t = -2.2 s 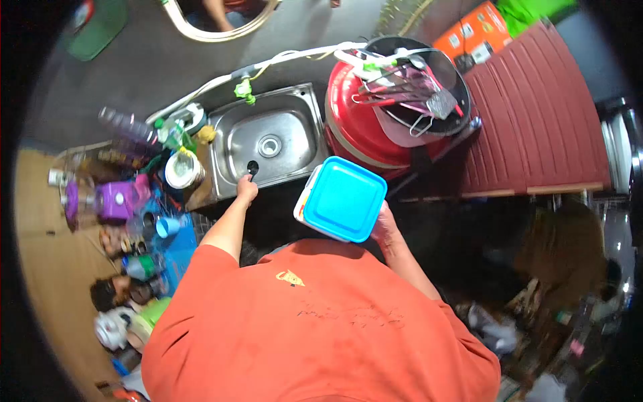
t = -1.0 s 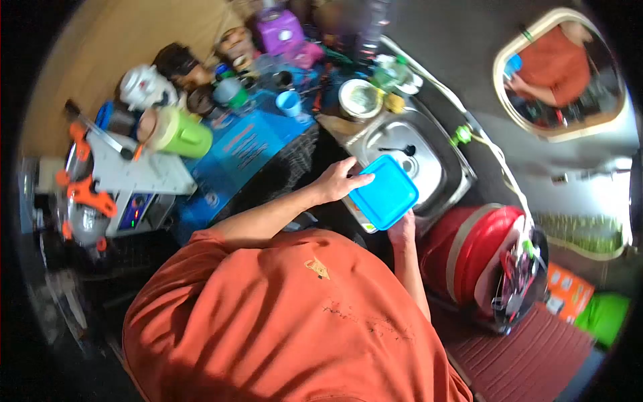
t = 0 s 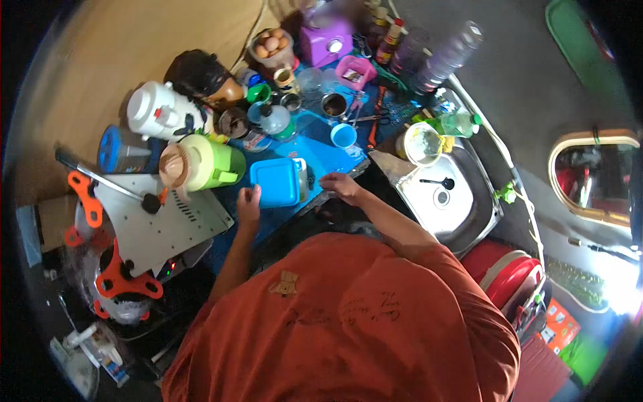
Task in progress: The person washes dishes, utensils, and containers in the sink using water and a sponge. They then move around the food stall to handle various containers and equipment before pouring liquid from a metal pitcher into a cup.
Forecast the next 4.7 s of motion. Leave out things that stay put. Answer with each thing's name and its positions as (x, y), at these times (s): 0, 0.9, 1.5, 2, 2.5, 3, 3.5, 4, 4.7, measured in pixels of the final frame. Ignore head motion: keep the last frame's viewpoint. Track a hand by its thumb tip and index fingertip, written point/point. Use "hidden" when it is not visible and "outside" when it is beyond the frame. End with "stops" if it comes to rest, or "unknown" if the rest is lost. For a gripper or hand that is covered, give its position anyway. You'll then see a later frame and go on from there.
plastic container with blue lid: (278, 183) (291, 179) stops
black plastic scoop: (440, 183) (440, 183) (442, 184) (445, 195) (465, 203) (481, 214) (487, 216) (491, 219) (486, 223)
yellow sponge: (435, 144) (435, 144) (435, 144) (435, 151) (444, 143) (480, 198) (479, 196) (479, 193) (470, 202)
left hand: (256, 187)/(255, 196) (435, 153)/(426, 140) (429, 150)/(428, 141) (436, 149)/(434, 141) (447, 145)/(452, 141) (487, 198)/(480, 195) (483, 200)/(484, 194) (484, 200)/(483, 194) (477, 206)/(482, 203)
right hand: (323, 183)/(321, 178) (440, 205)/(437, 206) (433, 180)/(431, 189) (439, 202)/(436, 206) (459, 213)/(457, 218) (476, 216)/(471, 222) (483, 218)/(478, 222) (487, 222)/(482, 224) (483, 227)/(480, 229)

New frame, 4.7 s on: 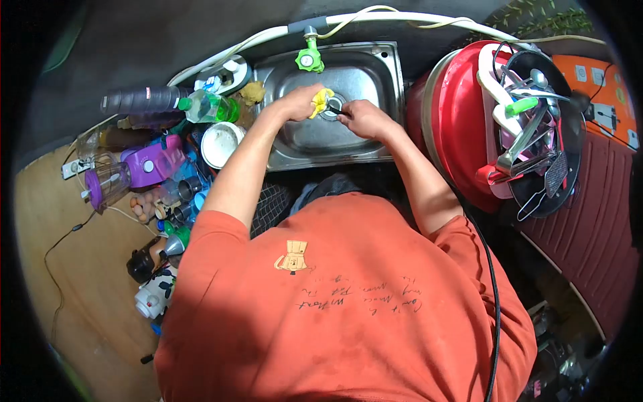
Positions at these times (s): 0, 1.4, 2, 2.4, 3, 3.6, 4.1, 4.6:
black plastic scoop: (335, 110) (328, 95) (324, 94) (332, 107) hidden hidden (338, 88) (339, 87)
yellow sponge: (320, 100) (322, 106) (314, 117) (229, 138) (228, 148) stops
left hand: (316, 103)/(321, 91) (322, 105)/(318, 111) (306, 117)/(306, 123) (220, 145)/(213, 138) (318, 52)/(309, 63) (324, 77)/(326, 84) (334, 85)/(335, 87) (334, 85)/(332, 83)
right hand: (338, 116)/(345, 117) (323, 96)/(315, 105) (324, 88)/(314, 94) (332, 101)/(330, 86) (324, 67)/(315, 70) (326, 74)/(319, 79) (334, 93)/(340, 85) (332, 92)/(338, 84)

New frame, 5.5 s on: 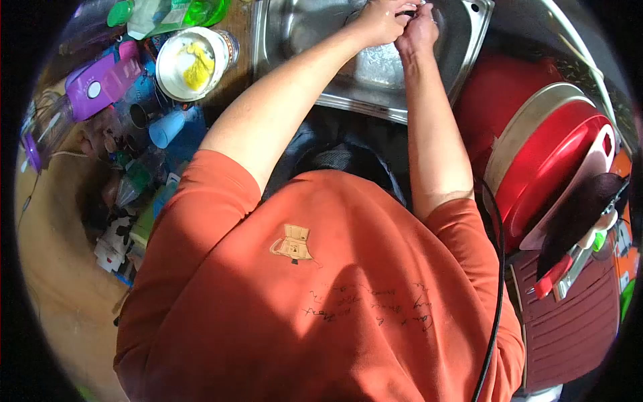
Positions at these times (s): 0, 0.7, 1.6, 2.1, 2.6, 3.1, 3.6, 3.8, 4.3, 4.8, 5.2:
black plastic scoop: (407, 13) (372, 17) (391, 8) (393, 11) (394, 9) (387, 14) (414, 32) (424, 39) (419, 17) outside (403, 5)
left hand: (413, 15)/(419, 8) (393, 22)/(389, 16) (387, 9)/(388, 14) (393, 4)/(388, 14) outside outside outside outside outside outside outside
right hand: (423, 4)/outside (405, 9)/(380, 5) (402, 11)/(386, 2) (403, 17)/(387, 10) (390, 14)/(396, 2) (386, 2)/outside outside (398, 18)/outside outside outside outside

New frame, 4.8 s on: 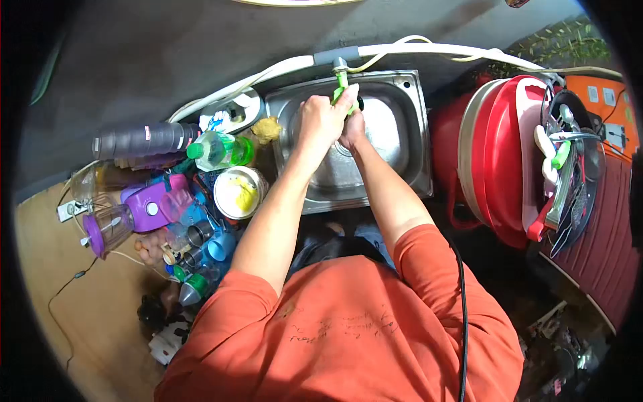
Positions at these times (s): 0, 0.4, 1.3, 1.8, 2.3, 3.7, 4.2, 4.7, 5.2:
black plastic scoop: (360, 105) (360, 115) (344, 131) (368, 128) (414, 126) hidden hidden hidden hidden
left hand: (355, 91)/(341, 111) (356, 91)/(345, 112) (358, 92)/(338, 116) (328, 125)/(337, 130) (390, 136)/(393, 147) (576, 136)/(577, 124) (319, 215)/(320, 214) (208, 254)/(203, 257) (196, 237)/(182, 242)
right hand: (351, 99)/(342, 108) (361, 103)/(346, 104) (345, 114)/(332, 119) (372, 111)/(356, 107) (421, 109)/(405, 109) (406, 158)/(407, 141) (390, 165)/(390, 149) (369, 160)/(375, 147) (353, 156)/(363, 142)

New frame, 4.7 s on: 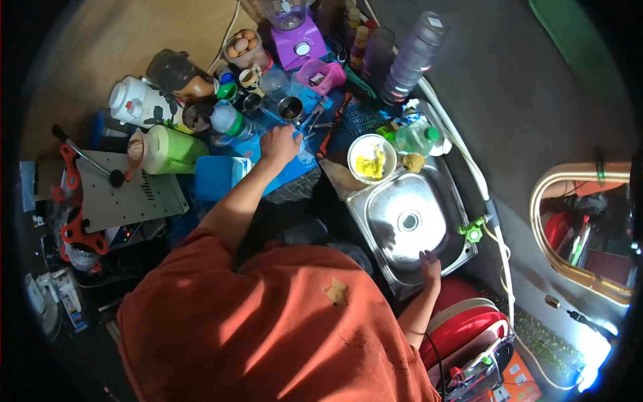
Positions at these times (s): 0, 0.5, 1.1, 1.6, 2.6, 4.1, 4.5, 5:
small metal pitcher: (290, 109) (293, 107) (387, 163) (432, 208) (438, 211) (417, 265) (425, 255) (429, 238)
left hand: (297, 139)/(289, 133) (300, 115)/(284, 97) (386, 181)/(401, 143) (436, 236)/(449, 202) (426, 230)/(423, 227) (405, 276)/(406, 276) (420, 264)/(415, 265) (425, 248)/(421, 249)
right hand: (421, 253)/(427, 251) (421, 241)/(429, 241) (413, 226)/(413, 219) (419, 240)/(416, 236) (423, 231)/(418, 227) (283, 400)/(277, 396) outside outside

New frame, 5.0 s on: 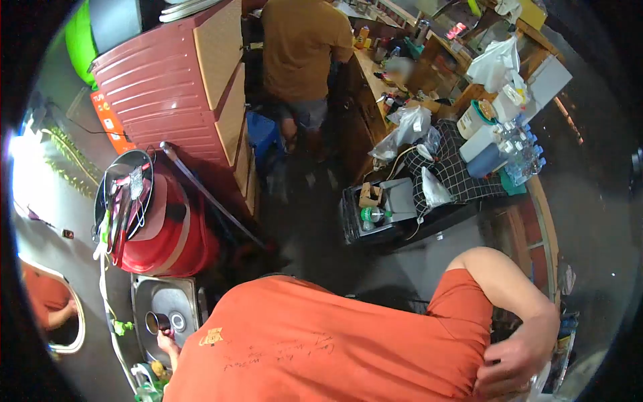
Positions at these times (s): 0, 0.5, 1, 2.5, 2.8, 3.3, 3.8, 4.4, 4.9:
small metal pitcher: (157, 323) (156, 320) (164, 326) hidden hidden hidden hidden hidden (224, 268)
clear plastic cup: hidden hidden hidden hidden hidden hidden (381, 51) (387, 29) (312, 35)
left hand: (157, 328)/(161, 327) (157, 327)/(161, 326) (166, 333)/(170, 331) (182, 237)/(185, 236) (191, 197)/(194, 197) (206, 162)/(208, 165) (230, 149)/(230, 153) (234, 184)/(233, 189) (239, 266)/(242, 265)

